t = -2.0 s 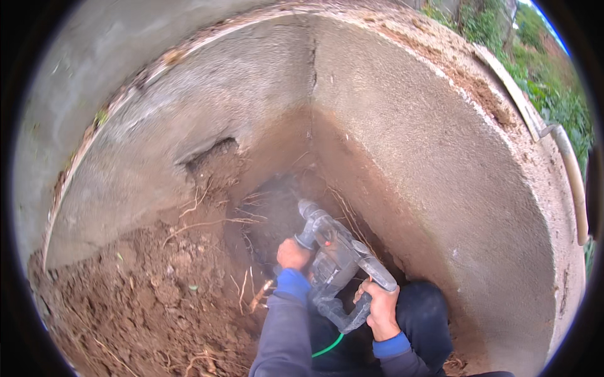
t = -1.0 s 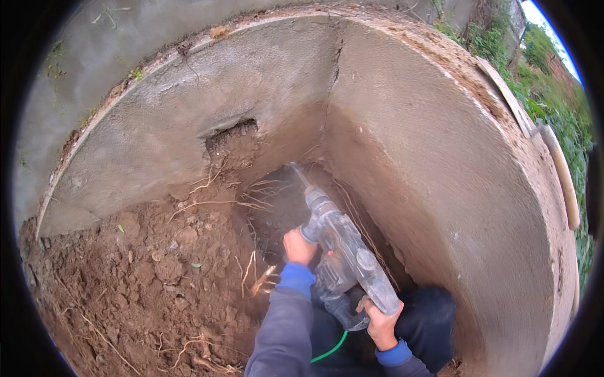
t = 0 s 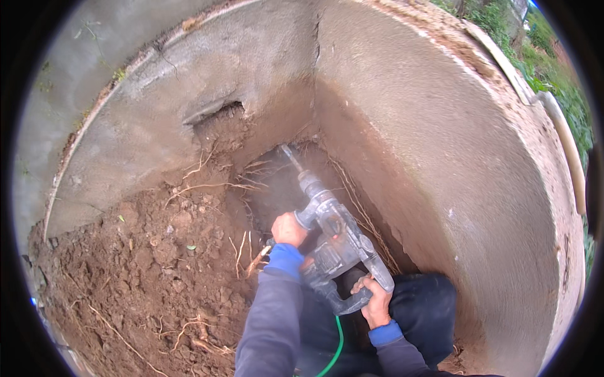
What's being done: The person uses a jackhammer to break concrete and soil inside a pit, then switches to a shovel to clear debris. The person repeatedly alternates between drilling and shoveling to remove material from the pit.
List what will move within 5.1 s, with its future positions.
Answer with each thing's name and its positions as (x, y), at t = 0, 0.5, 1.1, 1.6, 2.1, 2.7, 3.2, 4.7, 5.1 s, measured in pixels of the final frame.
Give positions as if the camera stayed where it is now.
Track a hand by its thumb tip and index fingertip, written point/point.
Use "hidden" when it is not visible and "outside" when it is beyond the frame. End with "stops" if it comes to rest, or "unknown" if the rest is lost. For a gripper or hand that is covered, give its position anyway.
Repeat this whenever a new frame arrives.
gray jackhammer with green cord: (338, 238) (337, 236) (326, 228) (335, 238) (329, 201) (310, 177) (293, 181) (322, 207) (309, 187)
left hand: (309, 222)/(299, 220) (301, 224)/(295, 217) (293, 214)/(287, 210) (315, 223)/(304, 221) (320, 192)/(325, 189) (324, 175)/(329, 174) (308, 189)/(313, 190) (334, 189)/(339, 187) (319, 182)/(323, 183)
right hand: (364, 283)/(364, 280) (365, 269)/(368, 274) (352, 261)/(356, 261) (361, 283)/(362, 279) (336, 250)/(344, 235) (303, 200)/(309, 184) (290, 197)/(296, 194) (326, 256)/(326, 241) (311, 213)/(312, 196)

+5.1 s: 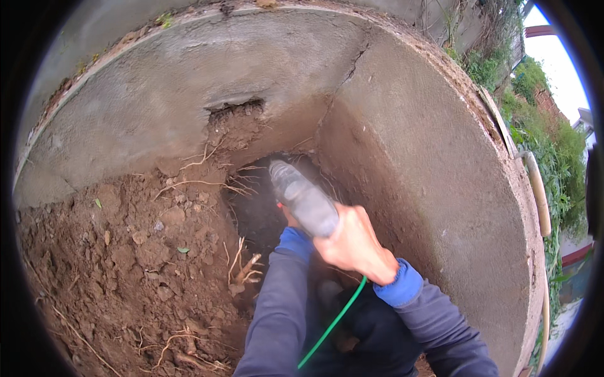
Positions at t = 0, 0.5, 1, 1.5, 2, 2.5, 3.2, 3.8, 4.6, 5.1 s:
gray jackhammer with green cord: (302, 199) (306, 212) (311, 225) (297, 230) (334, 244) (326, 247) (319, 246) (320, 240) (316, 225) (320, 244)
left hand: (302, 195)/(304, 197) (285, 213)/(288, 216) (272, 209)/(273, 210) (271, 217)/(266, 211) (304, 227)/(291, 225) (291, 219)/(287, 215) (286, 229)/(281, 225) (285, 224)/(280, 220) (285, 225)/(281, 213) (285, 236)/(286, 237)
right hand: (323, 225)/(322, 209) (328, 207)/(323, 203) (354, 257)/(356, 243) (336, 271)/(340, 253) (368, 281)/(367, 275) (362, 269)/(363, 272) (346, 278)/(347, 279) (350, 270)/(352, 270) (346, 245)/(350, 240) (358, 254)/(360, 247)

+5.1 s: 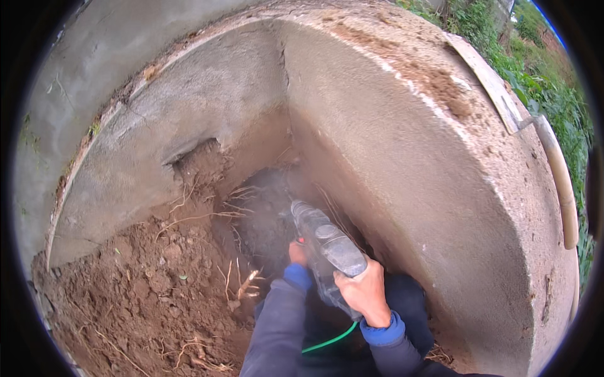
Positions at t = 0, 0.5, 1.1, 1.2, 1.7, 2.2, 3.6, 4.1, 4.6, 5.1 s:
gray jackhammer with green cord: (327, 249) (300, 251) (325, 261) (319, 261) (291, 255) (289, 254) (303, 257) (302, 254) (299, 254) (291, 253)
left hand: (303, 240)/(305, 240) (289, 233)/(291, 232) (294, 253)/(292, 249) (285, 252)/(278, 249) (263, 246)/(257, 242) (263, 248)/(257, 242) (257, 230)/(260, 234) (256, 230)/(258, 235) (252, 226)/(257, 236) (245, 225)/(254, 230)
right hand: (334, 270)/(340, 261) (327, 294)/(333, 284) (353, 299)/(356, 285) (349, 297)/(350, 283) (322, 288)/(324, 277) (310, 277)/(315, 269) (333, 283)/(332, 279) (331, 277)/(330, 275) (327, 279)/(325, 278) (316, 279)/(316, 278)

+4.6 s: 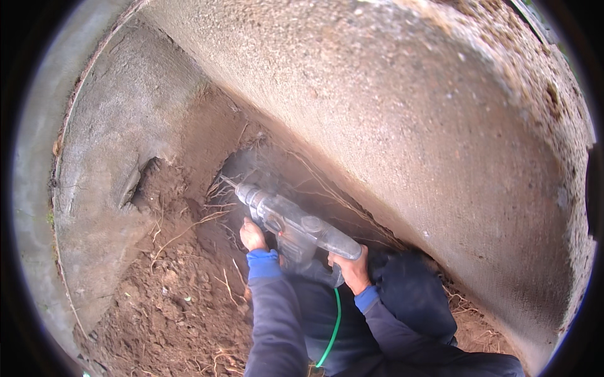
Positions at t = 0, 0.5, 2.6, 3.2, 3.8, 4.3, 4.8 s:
gray jackhammer with green cord: (297, 232) (289, 233) (286, 222) (309, 229) (310, 235) (300, 230) (287, 225)
left hand: (243, 215)/(253, 222) (237, 215)/(249, 217) (236, 202)/(244, 207) (269, 217)/(269, 223) (257, 217)/(260, 227) (249, 214)/(255, 225) (237, 211)/(249, 219)
right hand: (331, 255)/(330, 253) (319, 259)/(318, 257) (309, 263)/(312, 258) (339, 262)/(338, 261) (347, 259)/(346, 258) (337, 254)/(336, 252) (315, 252)/(316, 251)

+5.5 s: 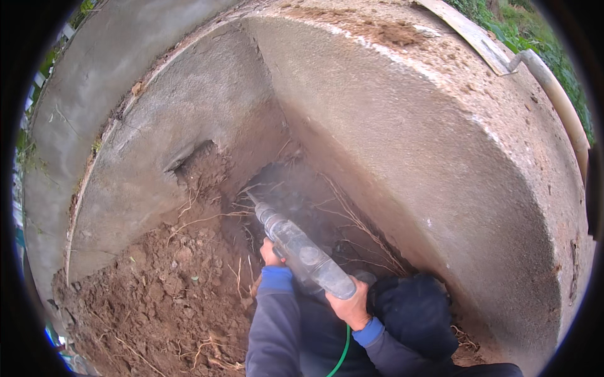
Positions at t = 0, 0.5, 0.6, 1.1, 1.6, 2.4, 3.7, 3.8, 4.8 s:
gray jackhammer with green cord: (304, 254) (300, 251) (293, 245) (309, 251) (316, 252) (313, 251) (299, 240) (300, 238) (304, 260)
left hand: (273, 236)/(277, 239) (272, 237)/(278, 239) (270, 234)/(277, 233) (284, 240)/(291, 240) (285, 243)/(279, 241) (267, 235)/(271, 240) (273, 224)/(279, 219) (271, 225)/(279, 221) (284, 236)/(280, 235)
right hand: (325, 288)/(332, 280) (314, 275)/(321, 269) (306, 268)/(312, 263) (325, 267)/(331, 261) (346, 280)/(347, 276) (341, 275)/(345, 269) (318, 269)/(322, 261) (321, 268)/(326, 259) (332, 298)/(338, 286)

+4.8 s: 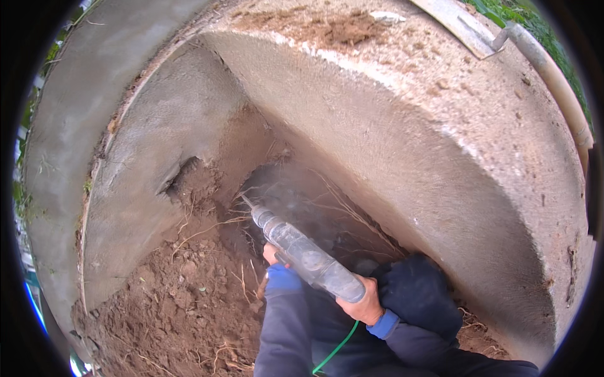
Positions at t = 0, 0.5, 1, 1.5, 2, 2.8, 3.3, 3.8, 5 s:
gray jackhammer with green cord: (306, 256) (286, 247) (290, 236) (304, 244) (297, 243) (301, 244) (310, 256) (312, 246) (326, 228)
left hand: (285, 234)/(281, 233) (276, 230)/(276, 223) (259, 225)/(268, 217) (268, 233)/(277, 229) (260, 233)/(274, 228) (290, 228)/(287, 231) (300, 236)/(301, 238) (296, 228)/(303, 223) (299, 232)/(305, 229)
right hand: (334, 294)/(339, 282) (305, 274)/(309, 262) (311, 258)/(315, 249) (328, 268)/(329, 264) (324, 278)/(327, 267) (327, 276)/(333, 269) (330, 294)/(334, 287) (336, 288)/(340, 279) (318, 223)/(325, 222)

